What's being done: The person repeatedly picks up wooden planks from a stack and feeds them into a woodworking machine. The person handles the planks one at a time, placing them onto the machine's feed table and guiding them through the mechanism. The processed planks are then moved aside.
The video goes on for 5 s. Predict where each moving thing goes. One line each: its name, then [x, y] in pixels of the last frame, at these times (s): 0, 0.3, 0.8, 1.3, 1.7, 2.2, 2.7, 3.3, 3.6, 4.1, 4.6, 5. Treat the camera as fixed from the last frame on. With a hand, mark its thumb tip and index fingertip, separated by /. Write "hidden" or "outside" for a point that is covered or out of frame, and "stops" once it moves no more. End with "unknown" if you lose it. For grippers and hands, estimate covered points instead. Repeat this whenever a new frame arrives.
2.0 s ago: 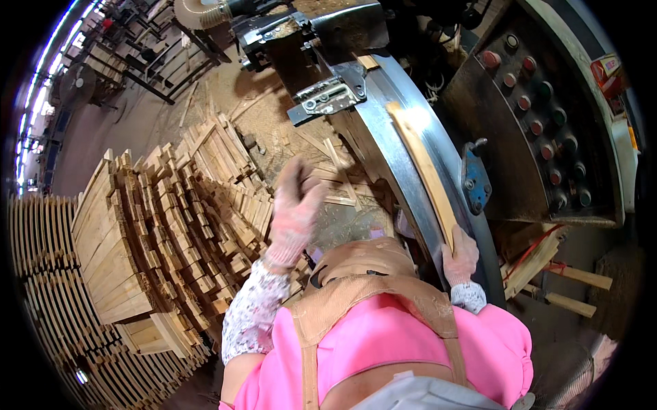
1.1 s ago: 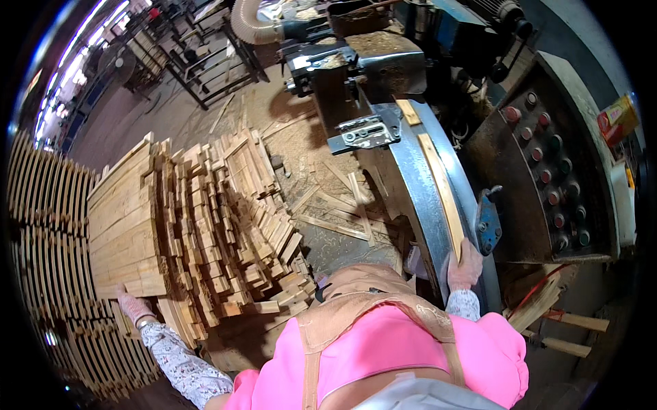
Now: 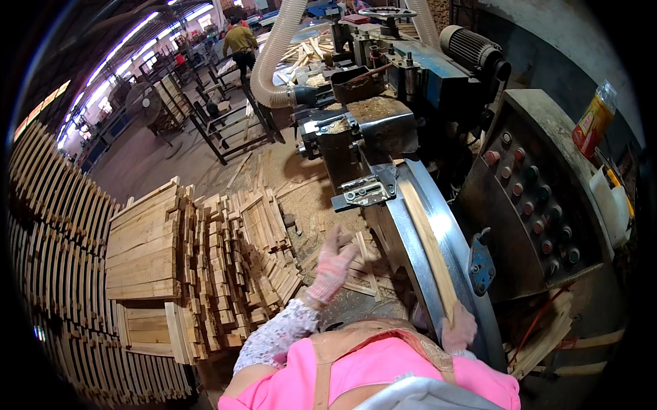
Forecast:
wooden planks: [430, 246] [431, 174] [431, 228] [418, 197] [409, 188] hidden hidden hidden hidden hidden hidden hidden
wooden plank: [142, 292] [142, 292] [145, 294] [131, 281] [249, 186] [438, 246] [436, 242] [383, 198] [383, 198] hidden hidden hidden
wooden plank: hidden hidden [145, 290] [131, 278] [257, 176] [408, 256] [418, 259] [313, 207] [408, 210] [416, 192] [401, 180] hidden
wooden planks: hidden hidden hidden hidden [138, 281] [138, 281] [138, 281] [138, 281] [138, 281] [138, 284] [238, 178] [438, 227]
left hand: [356, 245]/[337, 224] [245, 242]/[224, 220] [124, 286]/[125, 292] [122, 283]/[121, 277] [290, 203]/[278, 198] [380, 280]/[373, 260] [429, 303]/[424, 303] [363, 265]/[355, 258] [176, 248]/[166, 233] [126, 279]/[132, 282] [297, 218]/[294, 219] [307, 237]/[295, 220]
right hand: [444, 313]/[455, 296] [437, 247]/[449, 232] [449, 301]/[457, 285] [434, 244]/[437, 235] [345, 254]/[344, 224] [450, 311]/[460, 297] [452, 312]/[459, 297] [359, 231]/[355, 218] [422, 245]/[421, 231] [422, 207]/[421, 203] [332, 257]/[331, 229] [454, 298]/[464, 281]

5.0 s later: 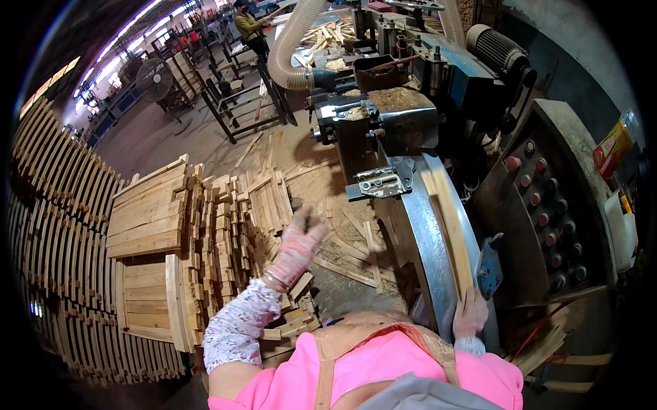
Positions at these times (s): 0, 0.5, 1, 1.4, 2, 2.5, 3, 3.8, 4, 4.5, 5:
wooden planks: [454, 228] [443, 197] [435, 206] [434, 193] [434, 193] hidden hidden hidden hidden hidden hidden
wooden planks: [144, 246] [144, 246] [133, 252] [211, 171] [460, 251] [438, 163] [443, 217] [424, 162] hidden hidden hidden
wooden planks: hidden hidden hidden [148, 230] [148, 230] [148, 230] [142, 235] [422, 213] [451, 218] [440, 169] [436, 200]
left hand: [324, 226]/[312, 206] [134, 214]/[129, 226] [125, 249]/[127, 246] [217, 163]/[208, 157] [287, 190]/[275, 178] [141, 190]/[131, 200] [131, 226]/[137, 234] [375, 225]/[362, 210] [350, 240]/[338, 226] [171, 169]/[150, 169] [132, 230]/[127, 225]
right hand: [461, 301]/[472, 285] [451, 260]/[458, 246] [451, 265]/[459, 251] [397, 220]/[404, 197] [457, 318]/[475, 306] [444, 233]/[456, 220] [456, 278]/[466, 265] [426, 283]/[437, 261] [457, 289]/[470, 272] [446, 238]/[458, 220] [453, 259]/[457, 252]

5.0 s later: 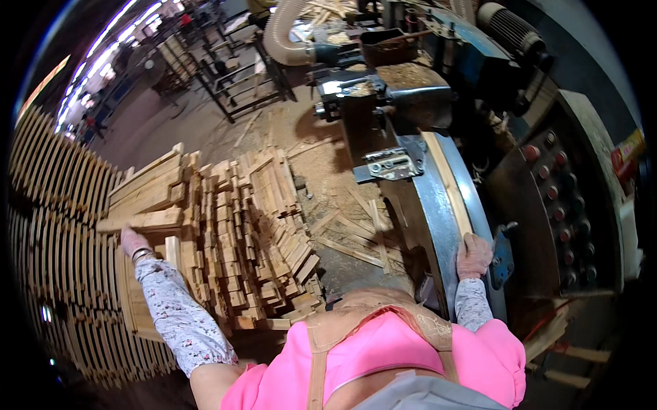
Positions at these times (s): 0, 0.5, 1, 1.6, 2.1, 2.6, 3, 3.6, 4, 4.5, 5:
wooden planks: [449, 184] [447, 168] [447, 168] hidden hidden hidden hidden hidden hidden hidden hidden
wooden planks: [140, 221] [296, 137] [466, 221] [452, 211] [444, 179] [452, 161] [452, 161] hidden hidden hidden hidden
wooden planks: hidden [146, 214] [146, 214] [147, 209] [133, 208] [297, 136] [461, 231] [451, 181] [455, 200] [443, 173] [443, 173]
wooden planks: hidden hidden hidden hidden hidden [146, 197] [146, 197] [148, 193] [150, 194] [251, 136] [463, 226]
left hand: [133, 229]/[127, 225] [316, 154]/[303, 143] [329, 197]/[318, 186] [131, 209]/[134, 217] [140, 207]/[135, 207] [337, 163]/[323, 155] [361, 208]/[350, 196] [139, 176]/[127, 198] [146, 190]/[151, 197] [285, 156]/[274, 151] [359, 218]/[351, 207]
right hand: [464, 245]/[469, 239] [365, 223]/[373, 189] [468, 294]/[484, 282] [466, 280]/[480, 267] [457, 230]/[464, 220] [364, 213]/[373, 179] [468, 299]/[481, 287] [465, 249]/[473, 238] [471, 261]/[478, 251] [380, 202]/[388, 171] [466, 299]/[481, 282]

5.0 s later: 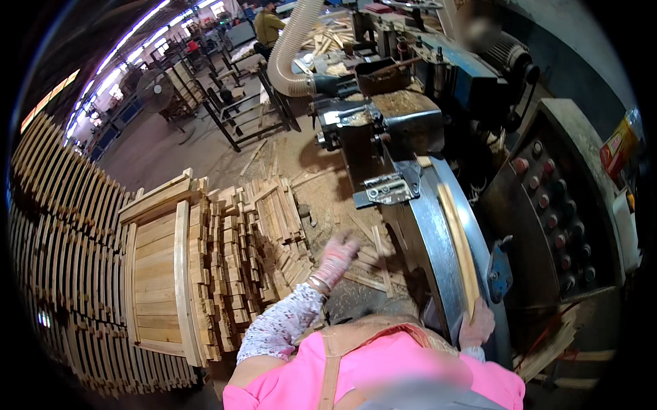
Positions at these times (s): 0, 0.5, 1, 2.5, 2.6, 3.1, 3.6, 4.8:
wooden planks: [461, 246] [441, 156] [464, 238] hidden hidden hidden hidden hidden
wooden plank: [156, 205] [156, 205] [159, 200] [449, 205] [441, 190] [433, 169] hidden hidden
wooden plank: [154, 195] [154, 195] [158, 194] [352, 229] [347, 221] [442, 241] [455, 243] [457, 204]
wooden planks: [130, 282] [130, 282] [130, 282] [130, 282] [130, 282] [130, 282] [130, 282] [129, 244]
left hand: [359, 240]/[352, 231] [173, 167]/[152, 177] [160, 184]/[146, 216] [358, 227]/[340, 217] [351, 221]/[331, 211] [409, 252]/[406, 239] [345, 261]/[342, 256] [135, 252]/[130, 251]
right hand: [467, 316]/[481, 299] [452, 224]/[464, 208] [473, 297]/[486, 284] [465, 252]/[470, 241] [451, 226]/[456, 214] [452, 312]/[465, 294] [467, 309]/[479, 298] [465, 267]/[477, 252]

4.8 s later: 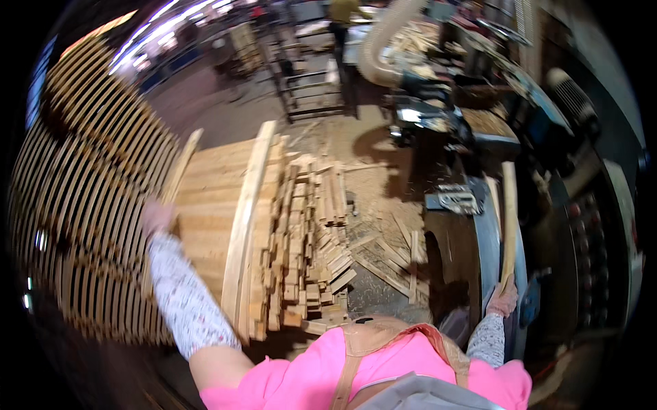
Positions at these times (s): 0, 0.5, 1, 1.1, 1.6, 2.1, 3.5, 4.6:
wooden plank: [509, 225] [503, 232] [520, 210] [520, 210] hidden hidden hidden hidden
wooden planks: [170, 195] [169, 188] [411, 112] [464, 132] [517, 269] [508, 212] [508, 199] hidden
wooden planks: [242, 228] [242, 228] [242, 228] [242, 228] [242, 228] [242, 228] [516, 249] [499, 252]
wooden planks: hidden hidden hidden hidden hidden hidden [219, 331] [207, 321]
left hand: [170, 205]/[162, 203] [156, 220]/[145, 214] [372, 125]/[376, 126] [439, 161]/[443, 166] [435, 254]/[432, 250] [371, 189]/[361, 160] [470, 218]/[462, 205] [175, 282]/[152, 280]
right hand: [500, 286]/[513, 275] [500, 287]/[509, 278] [458, 227]/[462, 205] [449, 242]/[460, 212] [494, 338]/[511, 326] [497, 278]/[510, 265] [483, 334]/[500, 320] [495, 289]/[507, 277]

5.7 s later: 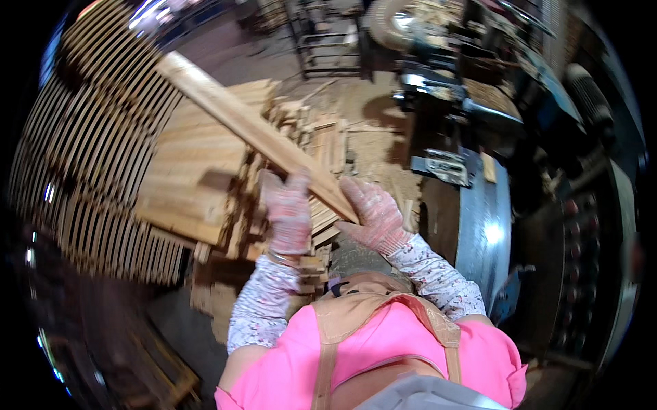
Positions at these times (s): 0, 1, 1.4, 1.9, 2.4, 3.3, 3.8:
wooden planks: [257, 133] [493, 191] [491, 221] [494, 196] [494, 196] hidden hidden
wooden planks: [178, 225] [178, 225] [175, 226] [261, 141] [476, 260] [483, 254] [495, 197]
wooden planks: hidden [183, 209] [183, 209] [183, 209] [183, 209] [181, 213] [199, 163]
left hand: [302, 176]/[292, 161] [155, 212]/[134, 217] [168, 225]/[175, 226] [269, 154]/[257, 145] [399, 225]/[395, 207] [176, 206]/[184, 210] [197, 158]/[199, 156]
right hand: [350, 223]/[354, 183] [473, 261]/[489, 250] [476, 286]/[486, 278] [459, 197]/[466, 192] [459, 320]/[479, 308] [465, 317]/[481, 307] [483, 215]/[490, 208]

